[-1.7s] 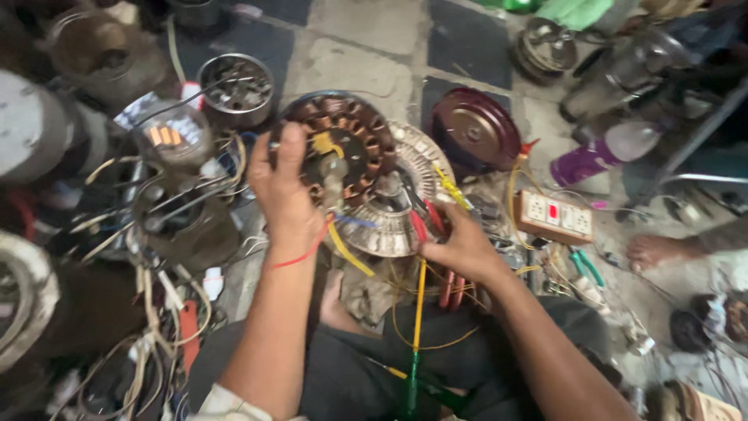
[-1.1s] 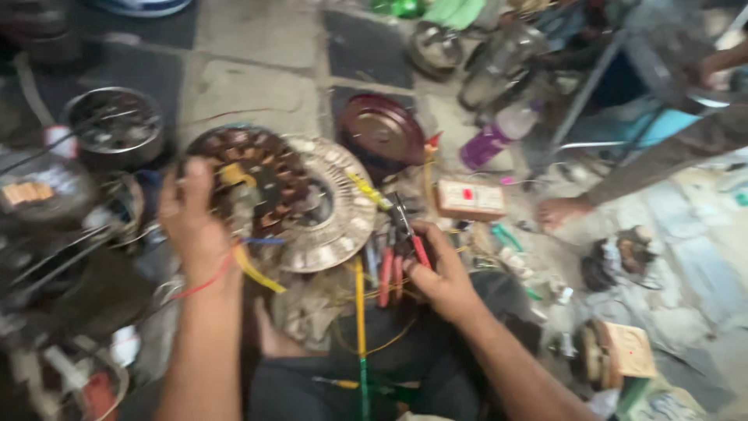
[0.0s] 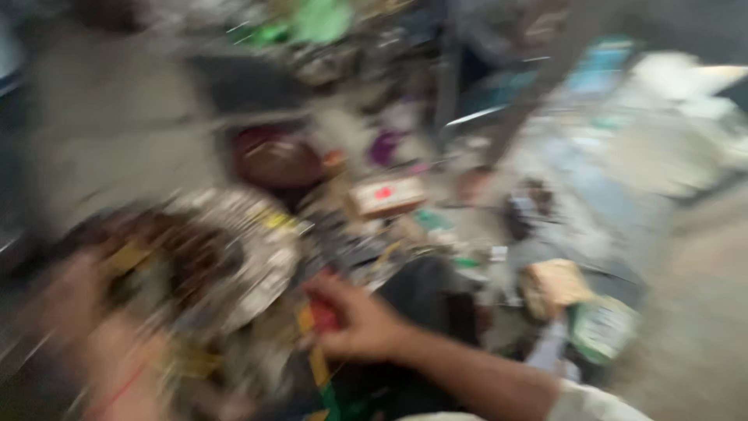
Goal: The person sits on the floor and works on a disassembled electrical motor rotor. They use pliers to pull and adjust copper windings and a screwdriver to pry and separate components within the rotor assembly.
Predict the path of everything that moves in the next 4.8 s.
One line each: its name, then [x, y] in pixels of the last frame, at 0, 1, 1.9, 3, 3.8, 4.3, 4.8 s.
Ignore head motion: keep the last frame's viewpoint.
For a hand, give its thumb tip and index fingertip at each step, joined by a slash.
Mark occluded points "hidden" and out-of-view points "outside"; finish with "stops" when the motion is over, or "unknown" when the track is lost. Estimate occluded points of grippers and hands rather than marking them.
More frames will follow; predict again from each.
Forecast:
copper-wound motor rotor with shaft: [158, 271] [202, 254] [209, 254] [195, 252] [201, 250] [206, 247] [188, 261]
red-handled wire stripper: [320, 306] [307, 295] [299, 298] [318, 282] [303, 257] [302, 253] [291, 265]
left hand: [149, 205]/[139, 205] [157, 245]/[150, 244] [189, 244]/[173, 247] [125, 244]/[155, 223] [143, 235]/[157, 225] [149, 232]/[155, 224] [122, 252]/[146, 238]
right hand: [315, 348]/[313, 294] [311, 331]/[293, 262] [303, 332]/[285, 272] [321, 303]/[314, 239] [310, 279]/[294, 224] [312, 274]/[293, 225] [301, 279]/[286, 224]

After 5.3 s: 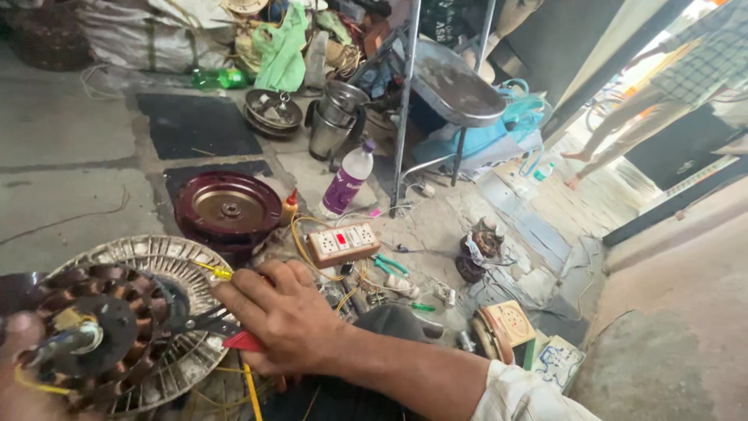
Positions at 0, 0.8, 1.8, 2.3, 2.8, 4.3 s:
copper-wound motor rotor with shaft: [96, 333] [138, 305] [134, 307] [145, 302] [141, 298] [153, 303]
red-handled wire stripper: [224, 325] [250, 299] [243, 298] [247, 310] [247, 314] [235, 383]
left hand: outside/[32, 325] [73, 289]/[83, 275] [64, 293]/[98, 277] [77, 290]/[85, 286] [64, 293]/[77, 283] [77, 295]/[95, 281]
right hand: [248, 354]/[216, 289] [263, 326]/[243, 261] [254, 318]/[237, 271] [259, 335]/[237, 274] [258, 341]/[239, 273] [272, 363]/[202, 390]

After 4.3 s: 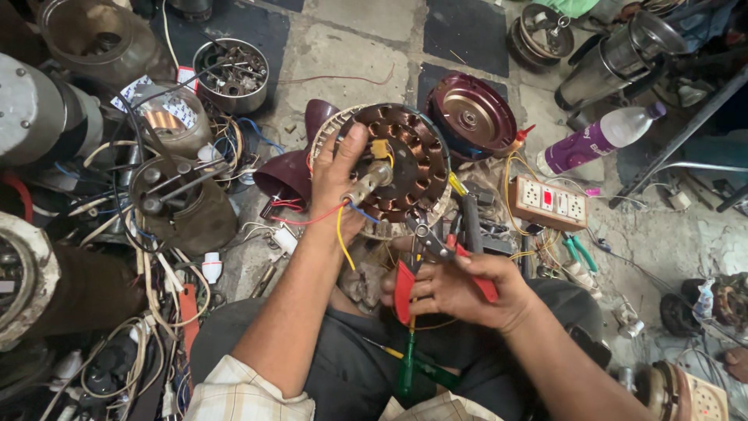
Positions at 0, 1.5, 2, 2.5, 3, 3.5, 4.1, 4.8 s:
copper-wound motor rotor with shaft: [393, 163] [395, 167] [390, 160] [374, 153] [362, 145] [336, 173] [378, 184] [438, 172]
red-handled wire stripper: [428, 257] [430, 259] [433, 254] [476, 228] [456, 214] [402, 190] [401, 182] [401, 182]
left hand: [356, 129]/[365, 125] [365, 134]/[373, 129] [367, 130]/[371, 121] [338, 123]/[365, 128] [321, 132]/[347, 132] [332, 150]/[364, 156] [369, 157]/[407, 157] [340, 127]/[349, 123]
right hand: [470, 260]/[397, 248] [472, 273]/[399, 257] [425, 279]/[422, 235] [457, 249]/[456, 217] [442, 233]/[464, 184] [390, 213]/[410, 160] [389, 275]/[431, 128] [427, 239]/[444, 109]

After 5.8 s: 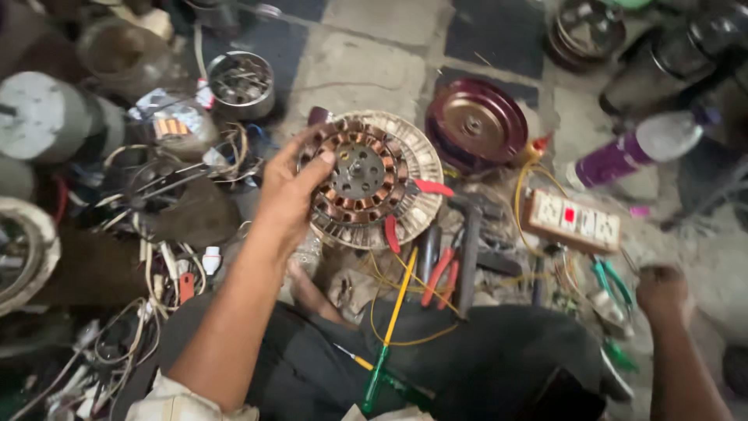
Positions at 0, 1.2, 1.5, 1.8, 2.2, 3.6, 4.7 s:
copper-wound motor rotor with shaft: [355, 173] [344, 163] [353, 156] [365, 157] [360, 157] [363, 165] [370, 165]
green-handled long-nose pliers: [608, 278] [694, 344] outside [500, 300] [429, 280] [432, 290] [420, 282]
left hand: [331, 158]/[327, 130] [309, 155]/[319, 140] [319, 142]/[326, 131] [329, 144]/[327, 130] [329, 145]/[326, 126] [339, 155]/[326, 120] [327, 149]/[329, 126]
right hand: [642, 266]/[650, 257] [692, 345]/[708, 353] outside [492, 347]/[488, 330] [428, 330]/[416, 312] [442, 339]/[423, 321] [427, 329]/[412, 316]

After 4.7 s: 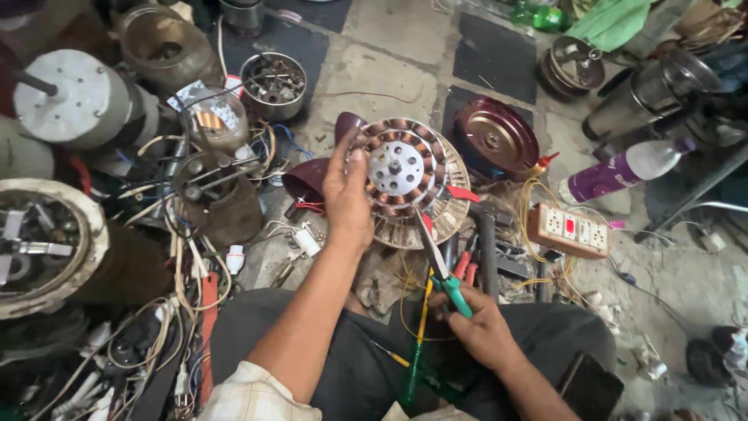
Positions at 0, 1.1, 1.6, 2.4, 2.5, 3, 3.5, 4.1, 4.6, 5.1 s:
copper-wound motor rotor with shaft: [396, 167] [411, 172] [396, 167] [384, 171] [385, 174] [384, 176] [377, 174] [377, 165] [367, 165] [344, 173]
green-handled long-nose pliers: [444, 275] [427, 281] [447, 277] [437, 270] [444, 279] [439, 282] [427, 277] [508, 322] [467, 360] [490, 341]
brown strip of insulation: hidden hidden hidden hidden hidden hidden [385, 234] [402, 288] [413, 322] hidden
left hand: [356, 152]/[355, 131] [371, 160]/[393, 145] [360, 150]/[363, 129] [354, 156]/[346, 134] [354, 154]/[349, 129] [355, 156]/[348, 134] [345, 161]/[339, 145] [343, 160]/[357, 147] [347, 171]/[366, 167] [342, 163]/[367, 163]
right hand: [452, 318]/[437, 307] [433, 321]/[428, 321] [464, 330]/[445, 312] [448, 304]/[440, 286] [451, 326]/[436, 305] [445, 324]/[440, 319] [439, 301]/[435, 282] [496, 353]/[497, 340] [499, 393]/[485, 367] [504, 376]/[494, 349]

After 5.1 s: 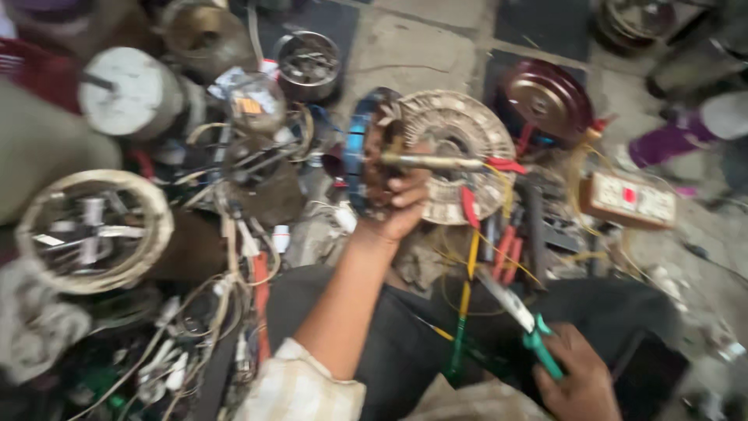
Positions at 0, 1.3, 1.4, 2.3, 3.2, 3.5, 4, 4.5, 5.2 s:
copper-wound motor rotor with shaft: [374, 156] [386, 167] [382, 170] [402, 169] [426, 161] [430, 157] [435, 157] [433, 166] [454, 162]
green-handled long-nose pliers: [528, 327] [649, 312] [651, 310] [669, 231] [472, 86] [497, 84] [476, 99] [466, 111] [508, 141]
brown strip of insulation: hidden [579, 268] [581, 264] hidden outside outside [424, 13] [423, 34] hidden
left hand: [372, 145]/[397, 145] [392, 161]/[410, 163] [394, 164]/[408, 171] [407, 163]/[431, 163] [447, 169]/[474, 189] [447, 177]/[472, 179] [363, 131]/[388, 134] [362, 134]/[382, 139] [434, 154]/[423, 123]
right hand: [543, 363]/[533, 336] [638, 324]/[664, 323] [643, 323]/[670, 321] [603, 242]/[627, 222] [442, 140]/[460, 124] [461, 132]/[464, 119] [452, 138]/[454, 126] [448, 151]/[450, 139] [508, 137]/[485, 142]

